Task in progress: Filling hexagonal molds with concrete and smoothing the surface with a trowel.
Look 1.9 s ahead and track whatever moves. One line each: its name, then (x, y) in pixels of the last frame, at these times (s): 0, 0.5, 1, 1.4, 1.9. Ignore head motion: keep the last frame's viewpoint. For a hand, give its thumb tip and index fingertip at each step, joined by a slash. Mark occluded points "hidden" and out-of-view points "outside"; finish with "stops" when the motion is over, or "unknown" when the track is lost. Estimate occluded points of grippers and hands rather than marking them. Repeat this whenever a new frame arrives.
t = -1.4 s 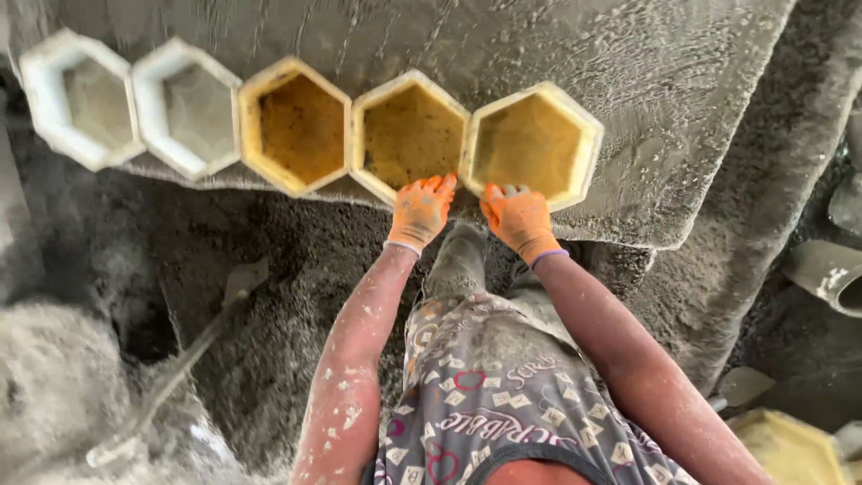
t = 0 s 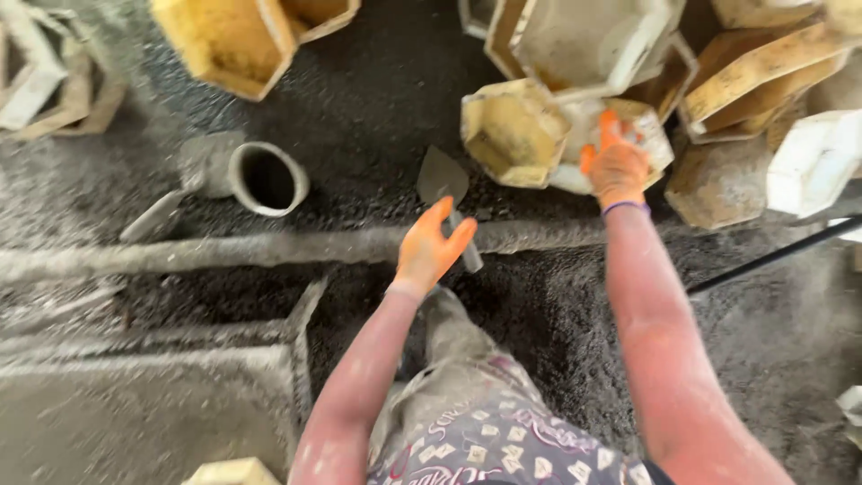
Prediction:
pale yellow hexagonal mold: (515, 132) (465, 158) outside outside outside
white hexagonal mold: (606, 141) (525, 150) (352, 134) (154, 456) outside
left hand: (472, 225)/(445, 198) (525, 175)/(525, 167) outside outside outside
right hand: (585, 151)/(609, 114) (505, 201)/(525, 162) (427, 135)/(424, 87) (184, 460)/(144, 426) outside

